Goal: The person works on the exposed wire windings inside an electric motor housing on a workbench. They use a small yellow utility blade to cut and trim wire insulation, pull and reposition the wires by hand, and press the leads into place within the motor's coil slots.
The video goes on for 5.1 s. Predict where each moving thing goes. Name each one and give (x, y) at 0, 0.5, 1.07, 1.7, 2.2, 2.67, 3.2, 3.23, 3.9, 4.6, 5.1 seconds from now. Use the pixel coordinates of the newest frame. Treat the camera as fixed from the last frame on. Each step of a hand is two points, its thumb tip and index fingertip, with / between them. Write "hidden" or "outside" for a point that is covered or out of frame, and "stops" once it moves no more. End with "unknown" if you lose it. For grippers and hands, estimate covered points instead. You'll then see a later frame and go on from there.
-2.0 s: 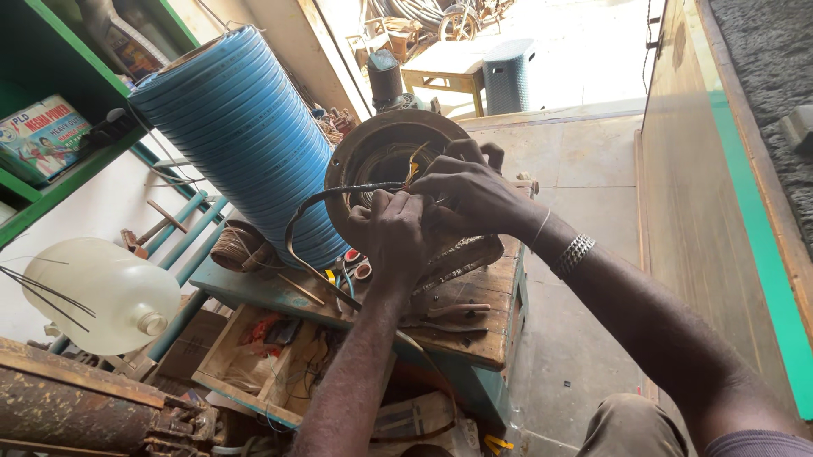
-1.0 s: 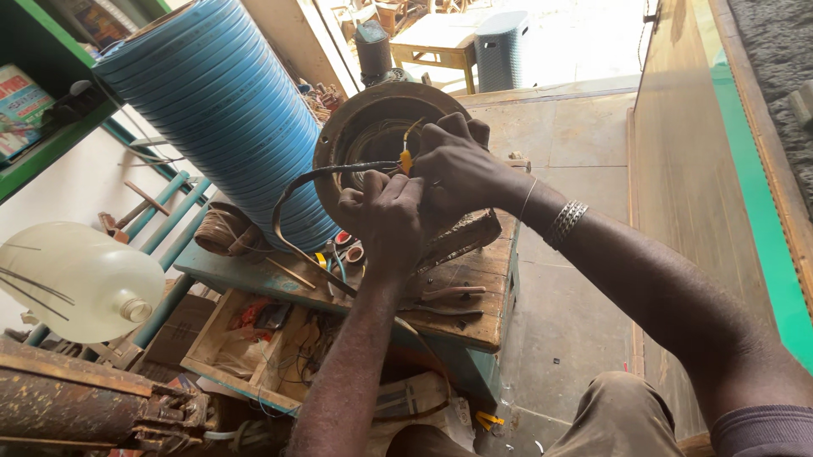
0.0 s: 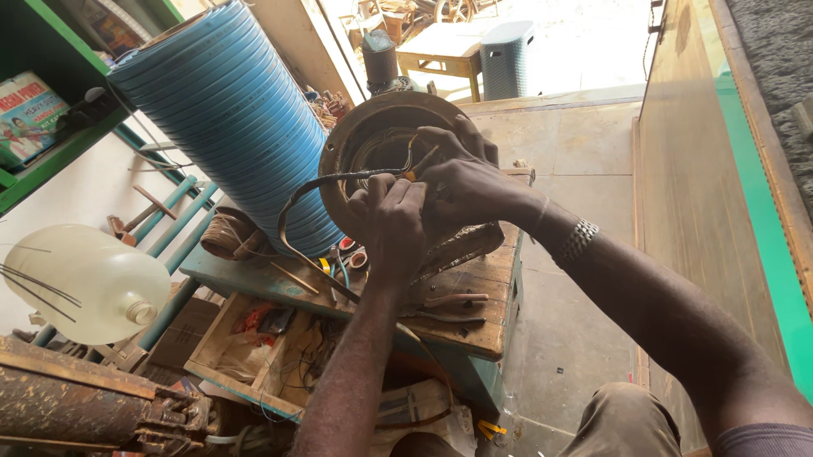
small yellow blade-like strip: (409, 175) hidden hidden (454, 195) (457, 208) (507, 201) (560, 171) (554, 181) (478, 179) (472, 189) (419, 245)
black flat cable with wire leads: (306, 187) (304, 189) (303, 191) (309, 188) (313, 186) (312, 185) (311, 186) (308, 187) (303, 190) (288, 203) (282, 208)
left hand: (421, 193)/(423, 179) (420, 194)/(423, 182) (427, 186)/(427, 185) (430, 185)/(427, 186) (429, 185)/(427, 182) (429, 184)/(424, 184) (437, 186)/(431, 186) (438, 186)/(431, 187) (443, 188)/(438, 187) (406, 206)/(405, 195) (406, 211)/(418, 189)
right hand: (429, 206)/(424, 193) (436, 210)/(432, 201) (433, 206)/(449, 208) (437, 205)/(454, 197) (436, 217)/(457, 202) (493, 198)/(490, 224) (534, 178)/(522, 186) (529, 182)/(517, 189) (468, 181)/(472, 177) (469, 187)/(465, 183) (425, 224)/(423, 213)

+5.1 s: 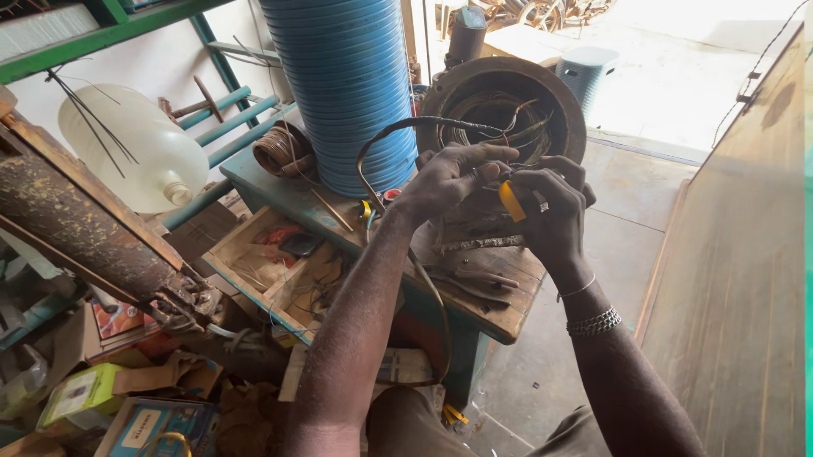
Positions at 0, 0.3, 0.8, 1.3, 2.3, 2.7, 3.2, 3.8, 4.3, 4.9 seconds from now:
small yellow blade-like strip: (511, 201) (515, 198) (516, 198) (498, 203) (492, 201) (407, 223) (389, 240) (419, 224) stops
left hand: (502, 169)/(516, 154) (497, 169)/(507, 156) (503, 172)/(509, 141) (504, 170)/(505, 138) (494, 176)/(496, 133) (395, 203)/(401, 195) (377, 223)/(375, 217) (495, 291)/(488, 286) (505, 285)/(489, 282) (490, 277)/(482, 266)
right hand: (510, 189)/(512, 178) (511, 186)/(510, 173) (510, 189)/(506, 177) (528, 181)/(510, 185) (499, 187)/(504, 176) (501, 168)/(509, 164) (509, 162)/(512, 148) (501, 165)/(515, 148) (501, 164)/(514, 146) (535, 154)/(536, 123)

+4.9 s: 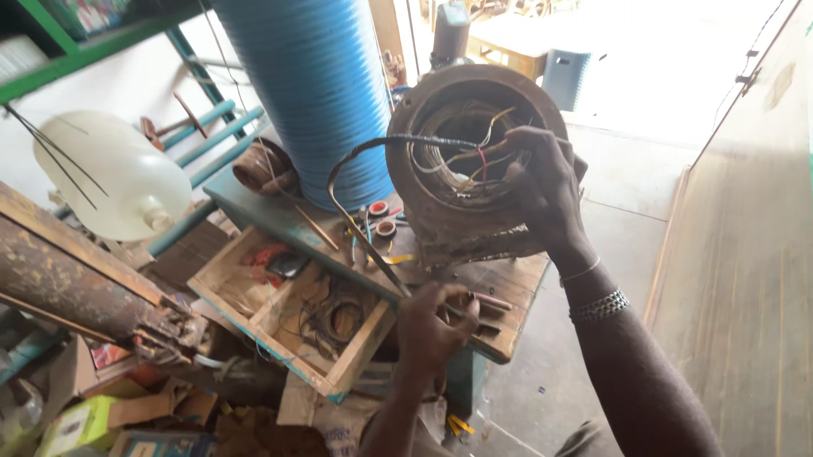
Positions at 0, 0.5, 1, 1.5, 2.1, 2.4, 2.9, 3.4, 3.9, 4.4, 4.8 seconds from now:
left hand: (474, 303)/(466, 290) (502, 174)/(511, 150) (495, 182)/(502, 155) (493, 180)/(493, 173) (493, 184)/(489, 183) (492, 181)/(491, 181) (487, 179)/(486, 179) (494, 161)/(493, 161) (492, 171)/(492, 170) stops
right hand: (511, 172)/(509, 139) (510, 171)/(507, 157) (512, 175)/(512, 158) (506, 185)/(507, 171) (497, 196)/(503, 183) (496, 197)/(508, 186) (496, 197)/(506, 182) (500, 187)/(510, 185) (491, 194)/(508, 179) (498, 196)/(508, 182) (497, 196)/(508, 182)

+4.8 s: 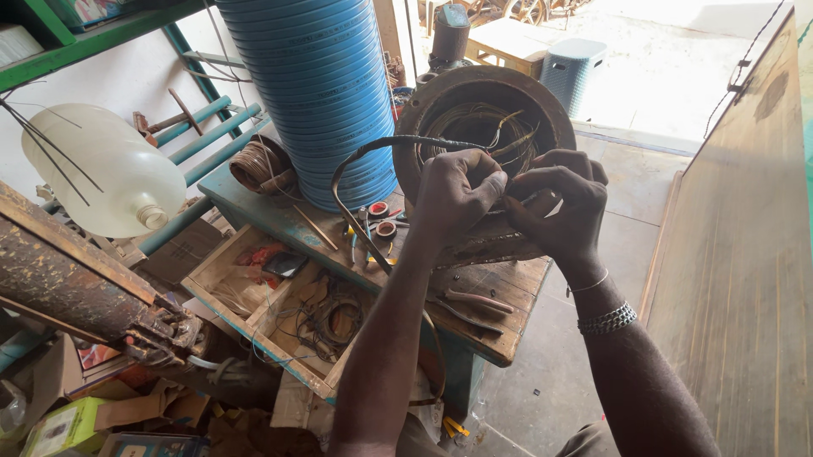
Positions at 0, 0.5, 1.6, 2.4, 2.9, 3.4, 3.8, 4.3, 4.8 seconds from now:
left hand: (502, 174)/(498, 177) (468, 159)/(473, 143) (478, 177)/(486, 168) (484, 184)/(489, 172) (484, 183)/(485, 172) (477, 180)/(477, 177) (471, 180)/(471, 177) (472, 190)/(478, 183) (478, 191)/(481, 180)
right hand: (507, 200)/(519, 185) (492, 207)/(504, 195) (478, 201)/(497, 190) (476, 199)/(498, 194) (476, 198)/(496, 194) (469, 199)/(491, 195) stops

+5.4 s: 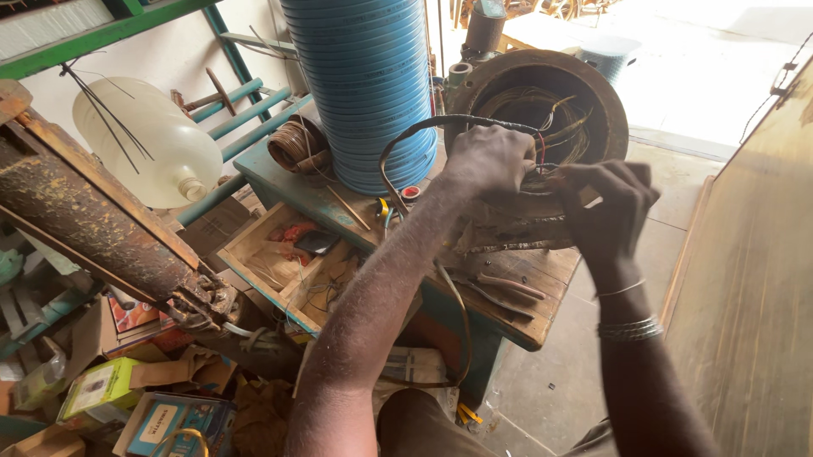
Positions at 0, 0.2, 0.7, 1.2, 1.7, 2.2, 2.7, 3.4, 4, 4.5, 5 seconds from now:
left hand: (530, 170)/(525, 165) (528, 167)/(524, 164) (525, 169)/(527, 157) (507, 160)/(520, 160) (517, 169)/(519, 166) (505, 171)/(516, 166) (516, 161)/(518, 164) (526, 159)/(534, 156) (520, 174)/(533, 159) (511, 167)/(527, 165) (518, 156)/(526, 151)
right hand: (552, 177)/(564, 173) (541, 178)/(547, 165) (537, 180)/(537, 165) (529, 185)/(529, 168) (524, 185)/(528, 169) (533, 154)/(533, 148) (532, 153)/(534, 154) (545, 161)/(538, 151) (538, 179)/(523, 165) (535, 159)/(542, 149) (537, 159)/(543, 158)

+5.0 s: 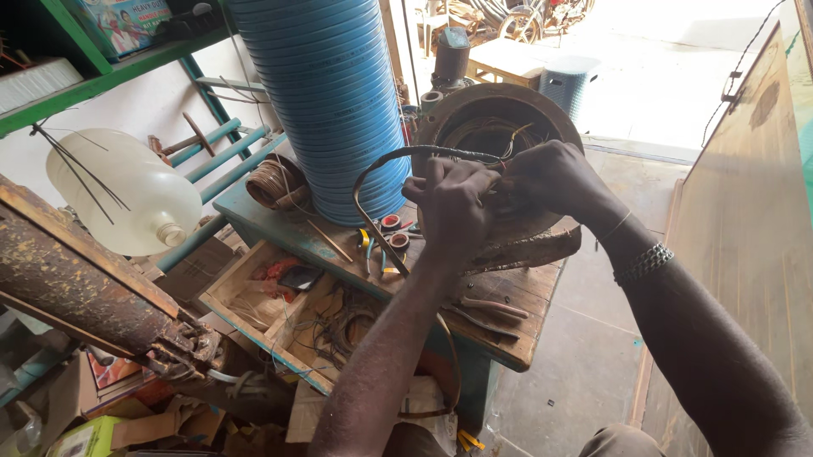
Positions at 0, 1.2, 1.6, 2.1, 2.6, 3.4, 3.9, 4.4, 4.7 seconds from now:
left hand: (487, 183)/(494, 178) (492, 192)/(500, 189) (503, 190)/(492, 191) (503, 192)/(504, 187) (499, 194)/(502, 185) (510, 193)/(510, 187) (500, 186)/(499, 182) (506, 181)/(515, 177) (507, 187)/(519, 183)
right hand: (506, 184)/(512, 183) (512, 190)/(515, 181) (504, 179)/(508, 175) (529, 182)/(526, 174) (519, 202)/(508, 180) (518, 190)/(523, 181) (512, 178)/(514, 172) (533, 177)/(527, 173) (532, 187)/(530, 183)

